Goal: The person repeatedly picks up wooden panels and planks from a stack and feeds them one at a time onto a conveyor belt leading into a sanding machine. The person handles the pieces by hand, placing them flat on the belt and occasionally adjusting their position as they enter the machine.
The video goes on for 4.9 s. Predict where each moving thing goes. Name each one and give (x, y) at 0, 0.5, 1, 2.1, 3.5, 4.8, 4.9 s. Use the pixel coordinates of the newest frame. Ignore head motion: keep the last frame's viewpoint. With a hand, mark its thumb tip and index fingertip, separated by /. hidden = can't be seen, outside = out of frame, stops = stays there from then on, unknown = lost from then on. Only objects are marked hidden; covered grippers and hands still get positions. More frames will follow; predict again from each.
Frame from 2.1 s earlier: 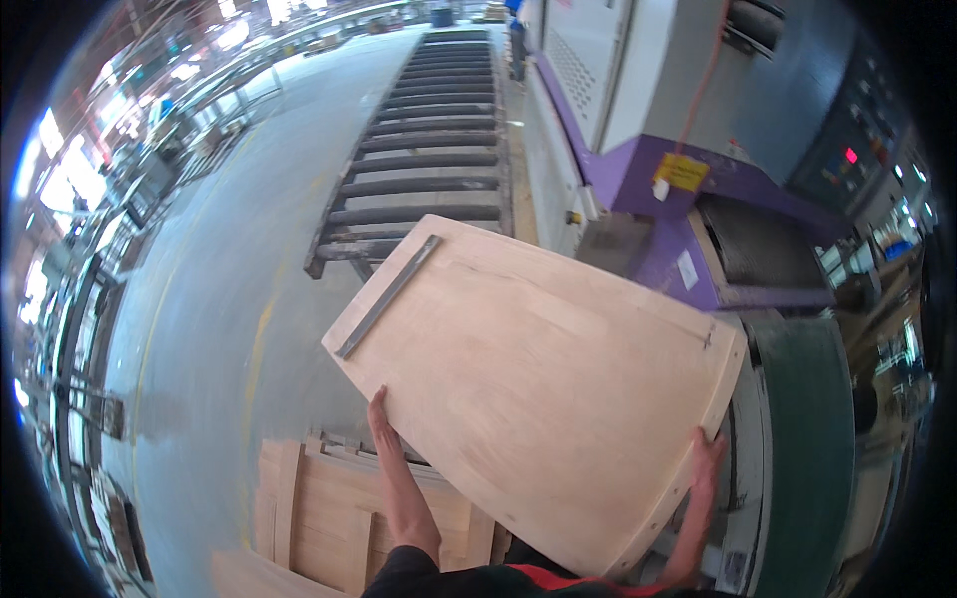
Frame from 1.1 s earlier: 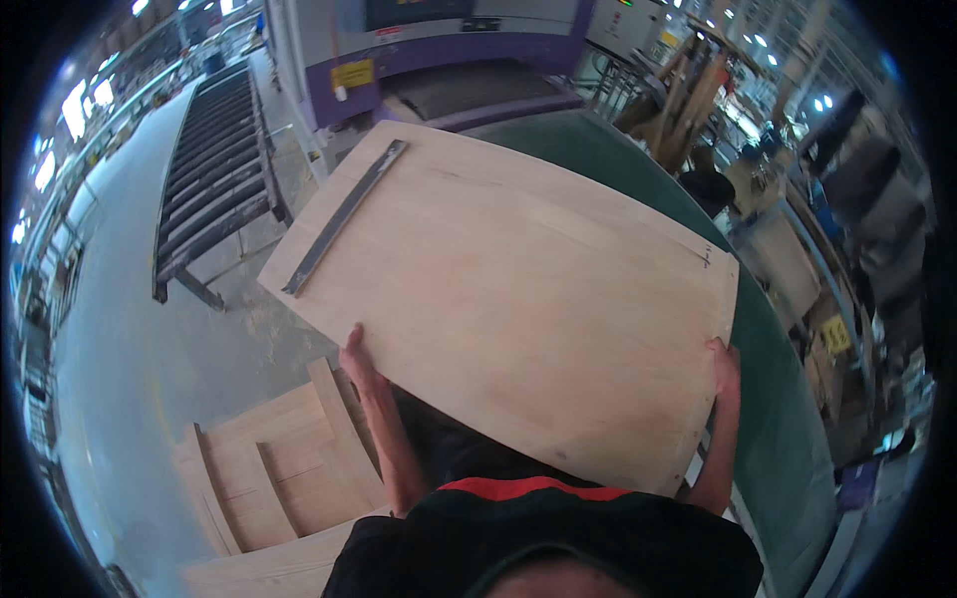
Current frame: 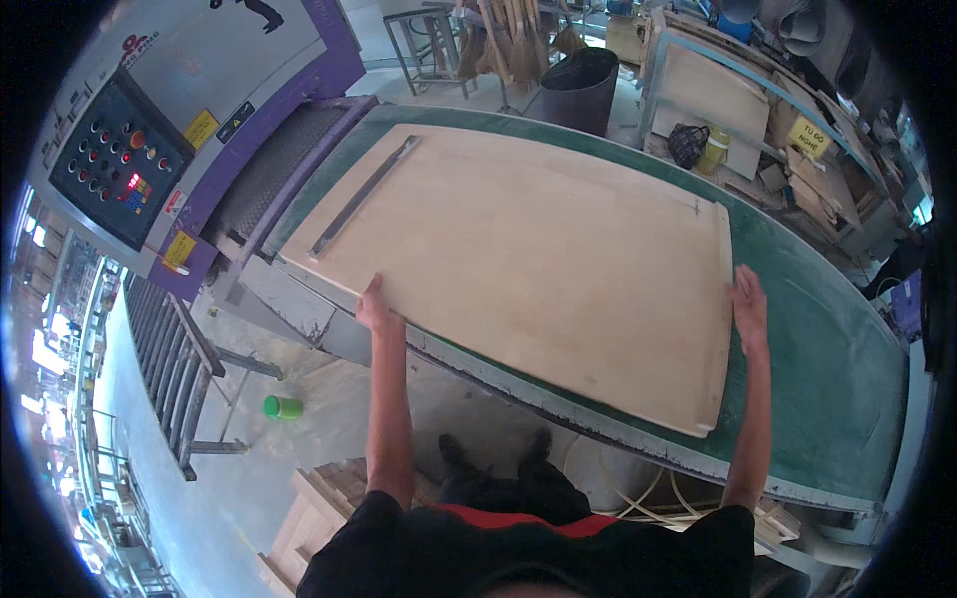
large plywood jig board with dark strip: (531, 269) (531, 250) (508, 253) (293, 458) stops
bundle of wooden planks: outside outside outside outside outside (372, 597) (376, 590)
left hand: (380, 277)/(375, 273) (293, 300)/(252, 309) (311, 491)/(308, 490) (369, 592)/outside (368, 587)/(361, 592) (365, 594)/outside outside
right hand: (732, 287)/(743, 267) (725, 309)/(748, 288) (708, 313)/(720, 292) (381, 568)/(390, 559) (375, 571)/(382, 563) (374, 558)/(379, 546) (371, 554)/(376, 542)

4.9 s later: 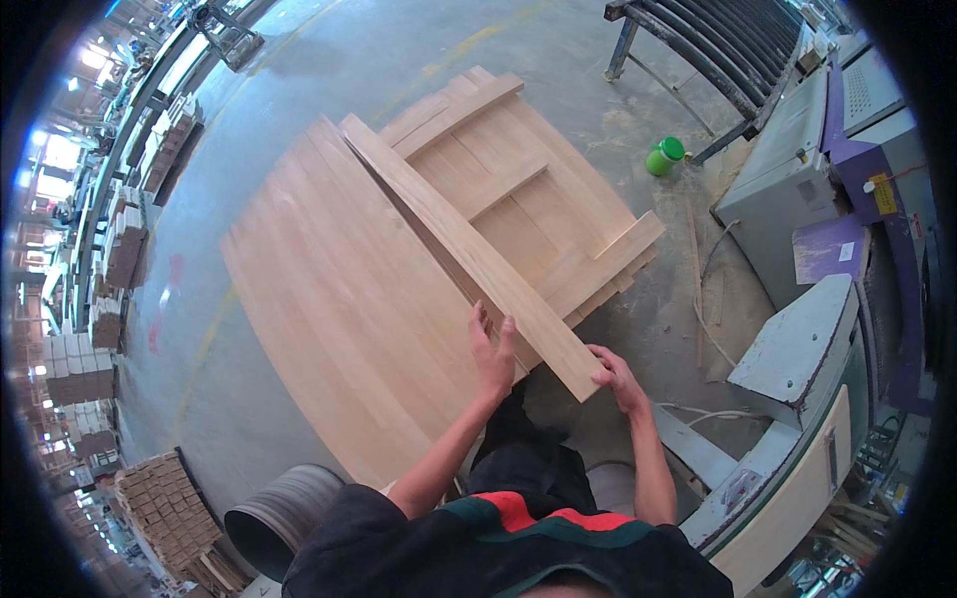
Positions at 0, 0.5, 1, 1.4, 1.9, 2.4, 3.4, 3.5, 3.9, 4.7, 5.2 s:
bundle of wooden planks: (464, 251) (506, 289) (636, 296) (777, 361) (775, 553) outside outside (747, 597) (756, 590) (761, 588) outside
left hand: (506, 318)/(480, 302) (455, 276)/(487, 251) (574, 300)/(612, 279) (706, 369)/(739, 367) (769, 499)/(776, 494) (774, 561)/(771, 556) (749, 590)/(759, 586) (746, 589)/(759, 585) (748, 588)/(760, 578) (754, 579)/(762, 573) (757, 555)/(757, 584)
right hand: (596, 377)/(586, 351) (628, 458)/(649, 400) (627, 533)/(697, 500) (623, 573)/(680, 585) outside outside outside outside outside outside outside

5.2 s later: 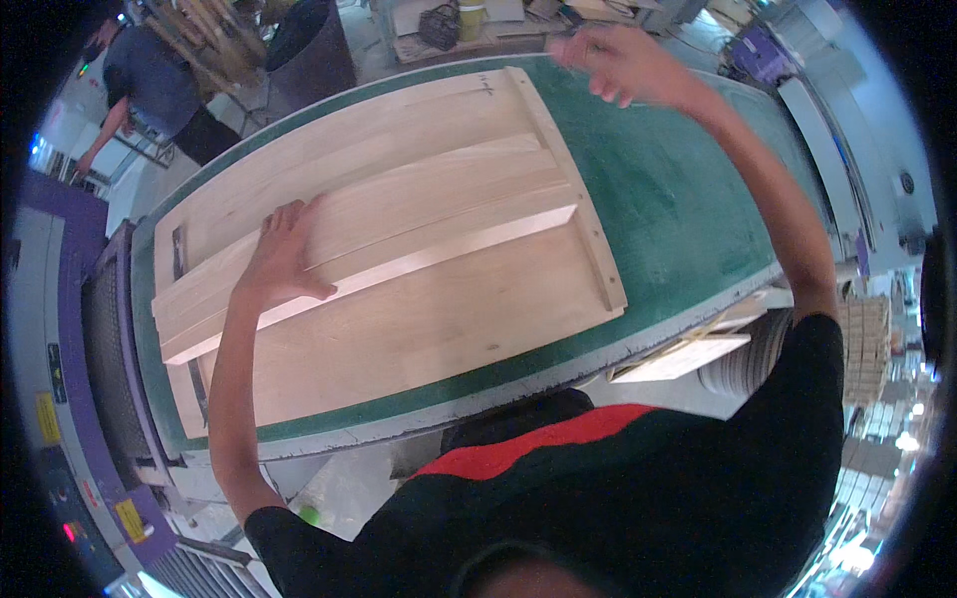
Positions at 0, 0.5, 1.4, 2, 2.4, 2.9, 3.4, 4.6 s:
bundle of wooden planks: (366, 232) (345, 236) (329, 218) (332, 186) (301, 204) (347, 182) stops
single wooden plank: (516, 593) (516, 593) (516, 593) (516, 593) (516, 593) (516, 593) (521, 583) (417, 545)
left hand: (323, 293)/(322, 194) (301, 288)/(309, 195) (138, 259)/(167, 247) (165, 250)/(165, 259) (304, 474)/(292, 468) (556, 577)/(555, 575) (577, 585)/(577, 584) (397, 521)/(387, 519)
right hand: (550, 78)/(567, 62) (486, 225)/(431, 151) (510, 168)/(504, 105) (514, 147)/(511, 107) (425, 233)/(397, 199) (460, 556)/(439, 555) (517, 571)/(500, 568) (538, 465)/(495, 460)

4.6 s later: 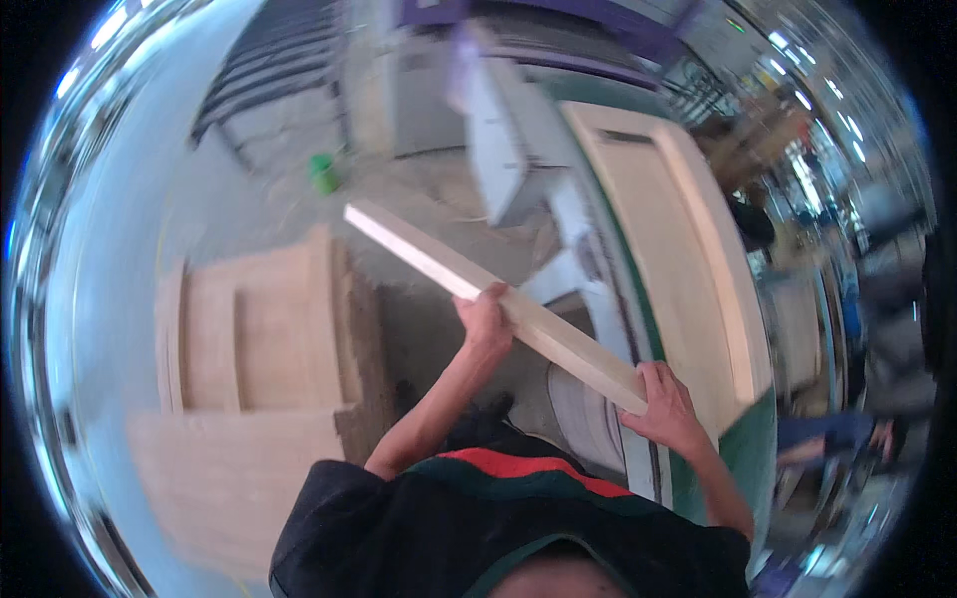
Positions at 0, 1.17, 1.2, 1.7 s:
single wooden plank: (501, 305) (723, 297) (727, 299) (712, 267)
left hand: (503, 288)/(480, 278) (661, 293)/(657, 282) (663, 293)/(658, 282) (633, 150)/(628, 144)
right hand: (627, 414)/(641, 372) (720, 324)/(739, 307) (723, 326)/(742, 308) (716, 333)/(735, 309)

